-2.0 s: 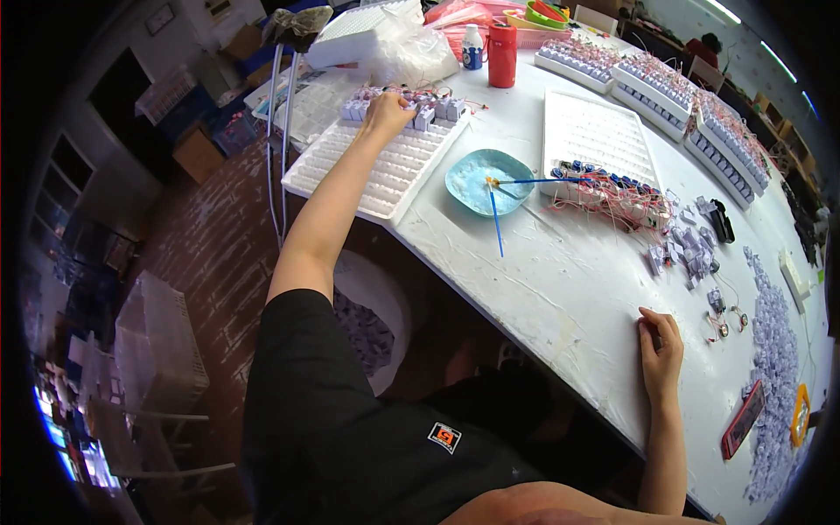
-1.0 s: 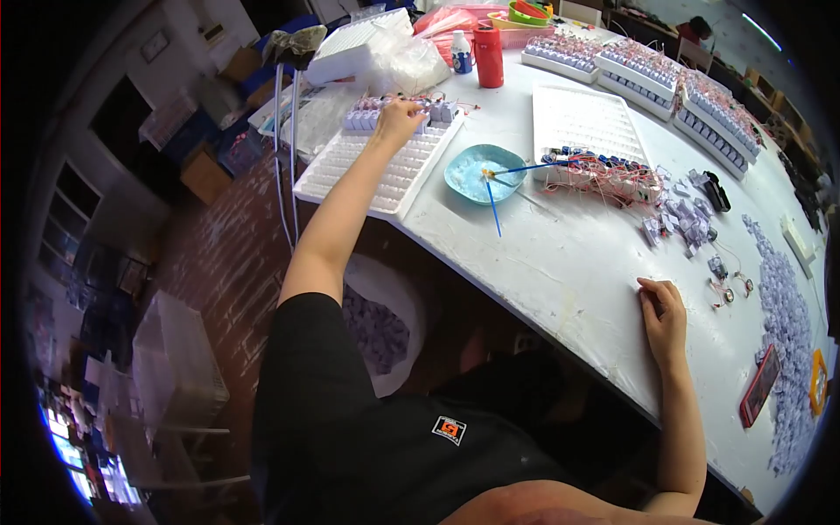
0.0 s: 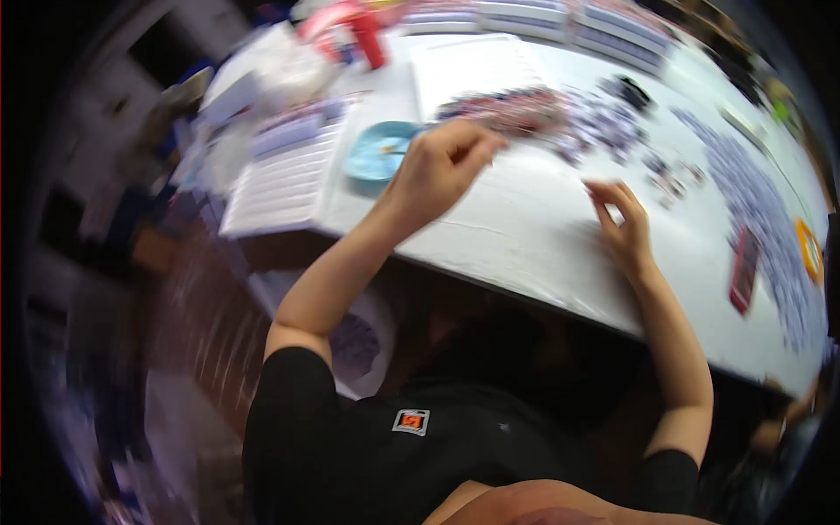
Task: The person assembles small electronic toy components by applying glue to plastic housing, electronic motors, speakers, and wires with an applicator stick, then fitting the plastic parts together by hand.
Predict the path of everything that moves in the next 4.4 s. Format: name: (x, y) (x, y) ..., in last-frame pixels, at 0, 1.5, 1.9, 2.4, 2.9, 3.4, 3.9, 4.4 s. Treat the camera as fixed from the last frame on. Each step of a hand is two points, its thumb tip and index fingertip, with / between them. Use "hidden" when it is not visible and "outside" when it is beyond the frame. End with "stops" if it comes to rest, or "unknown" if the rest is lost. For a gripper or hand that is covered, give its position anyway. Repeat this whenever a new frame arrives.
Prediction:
motor gearbox assembly with wires and speaker: (656, 167) (656, 167) (656, 167) (656, 167) (656, 167) (606, 172) (527, 239) (527, 234)
blue glue applicator stick: (383, 182) (383, 182) (383, 182) (383, 182) (383, 182) (383, 182) (383, 182) (363, 152)
left hand: (489, 146)/(498, 141) (612, 252)/(623, 245) (610, 261)/(622, 254) (588, 258)/(612, 250) (593, 256)/(613, 253) (594, 250)/(615, 246) (363, 199)/(375, 166) (325, 152)/(335, 139)
right hand: (595, 199)/(587, 183) (683, 169)/(680, 155) (673, 167)/(668, 150) (657, 163)/(653, 143) (672, 168)/(671, 157) (613, 183)/(610, 169) (546, 254)/(527, 231) (541, 241)/(542, 217)

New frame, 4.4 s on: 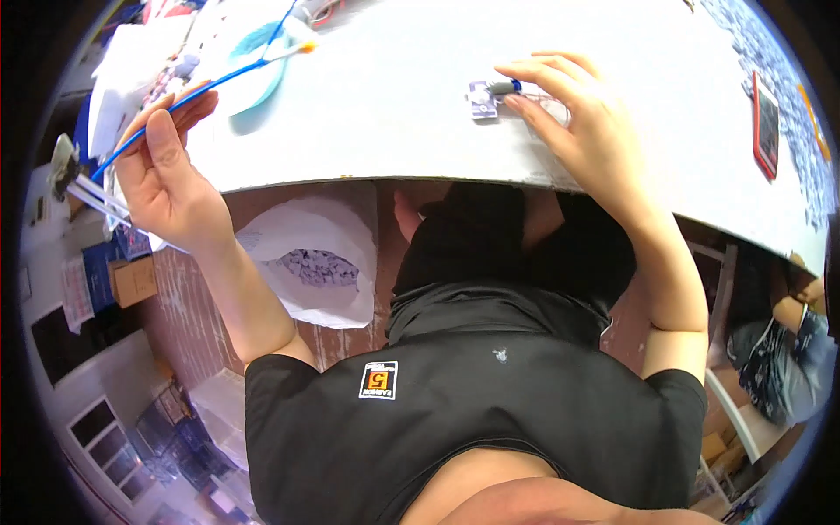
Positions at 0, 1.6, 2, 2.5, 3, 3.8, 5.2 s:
motor gearbox assembly with wires and speaker: (492, 96) (502, 102) (497, 101) (501, 101) (501, 101) (486, 98) (520, 95)
blue glue applicator stick: (203, 89) (467, 175) (438, 174) (453, 175) (464, 188) (157, 116) (280, 82)
left hand: (157, 125)/(165, 99) (483, 169)/(490, 153) (472, 164)/(479, 146) (466, 167)/(498, 137) (469, 179)/(498, 165) (144, 132)/(143, 113) outside
right hand: (517, 102)/(510, 68) (514, 102)/(511, 83) (515, 102)/(512, 81) (516, 102)/(511, 85) (517, 103)/(512, 87) (510, 101)/(506, 82) (588, 129)/(597, 103)

